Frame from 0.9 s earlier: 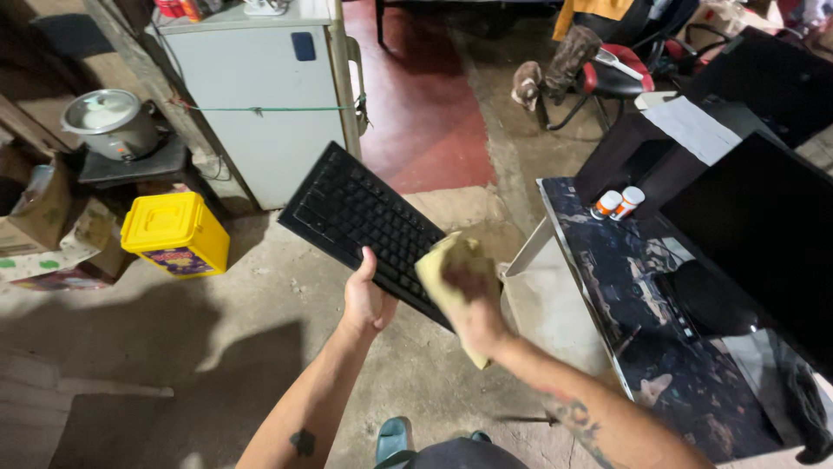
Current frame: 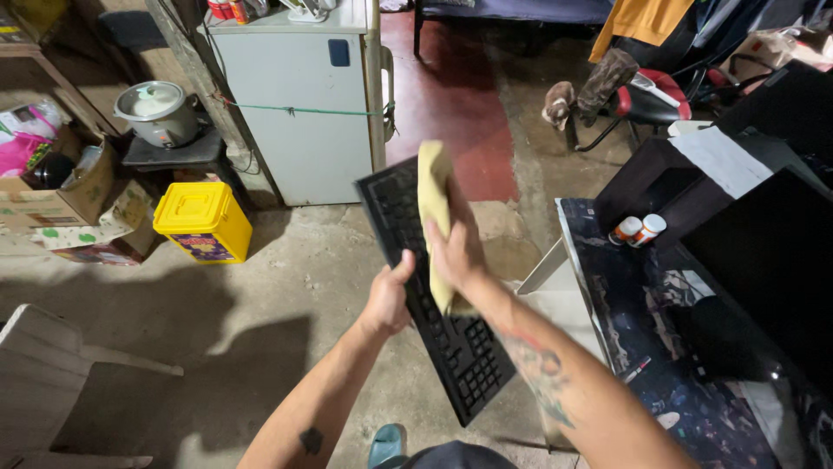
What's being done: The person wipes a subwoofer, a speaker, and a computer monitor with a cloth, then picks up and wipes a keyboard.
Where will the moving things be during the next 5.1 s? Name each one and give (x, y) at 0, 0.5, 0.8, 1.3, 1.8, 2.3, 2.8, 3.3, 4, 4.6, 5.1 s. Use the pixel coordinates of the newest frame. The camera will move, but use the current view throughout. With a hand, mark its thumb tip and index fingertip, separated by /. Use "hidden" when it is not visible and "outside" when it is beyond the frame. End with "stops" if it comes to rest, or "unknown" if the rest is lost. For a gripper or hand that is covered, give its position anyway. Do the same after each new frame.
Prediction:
black keyboard: (431, 289) (417, 267) (420, 277) (440, 311) (437, 303) (406, 252) (398, 255) (420, 278) (439, 267) (447, 289) (449, 284)
yellow cloth: (436, 215) (455, 262) (458, 265) (443, 205) (446, 201) (432, 276) (431, 279) (449, 270) (487, 207) (453, 206) (489, 171)
left hand: (407, 253)/(430, 248) (402, 250)/(417, 241) (366, 212)/(405, 207) (402, 235)/(426, 226) (395, 242)/(423, 227) (364, 232)/(394, 219) (345, 224)/(374, 208) (383, 229)/(415, 222) (438, 286)/(436, 261) (446, 278)/(449, 251) (448, 279)/(452, 256)
right hand: (432, 222)/(450, 182) (450, 243)/(456, 225) (456, 238)/(451, 237) (418, 227)/(417, 195) (439, 198)/(448, 166) (426, 302)/(413, 263) (412, 310)/(414, 273) (439, 258)/(451, 224) (502, 172)/(508, 161) (427, 224)/(432, 201) (467, 202)/(449, 182)

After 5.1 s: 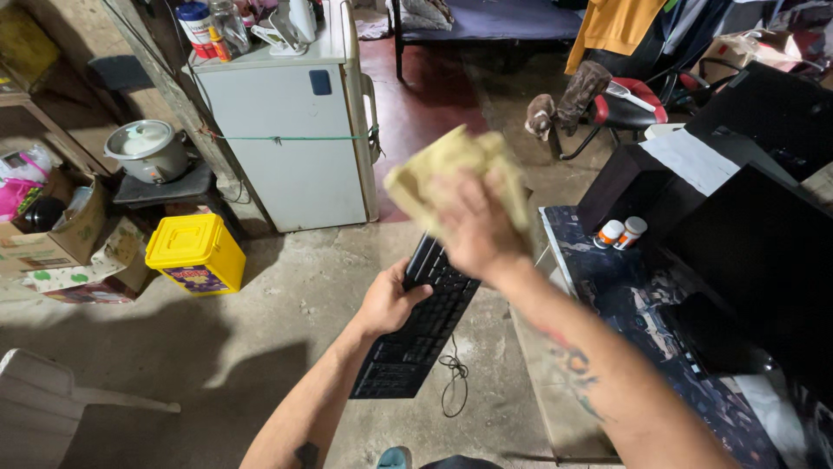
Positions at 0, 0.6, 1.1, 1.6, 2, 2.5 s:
black keyboard: (432, 294) (434, 269) (419, 237) (376, 250) stops
yellow cloth: (456, 182) (514, 235) (458, 237) (403, 266) (446, 285) (434, 257)
left hand: (430, 290)/(433, 267) (407, 283)/(414, 259) (442, 267)/(386, 206) (365, 248)/(378, 230) (318, 257)/(341, 228) (301, 252)/(336, 227)
right hand: (438, 214)/(418, 196) (557, 197)/(500, 201) (434, 248)/(438, 234) (393, 308)/(388, 268) (435, 288)/(465, 264) (425, 276)/(441, 239)

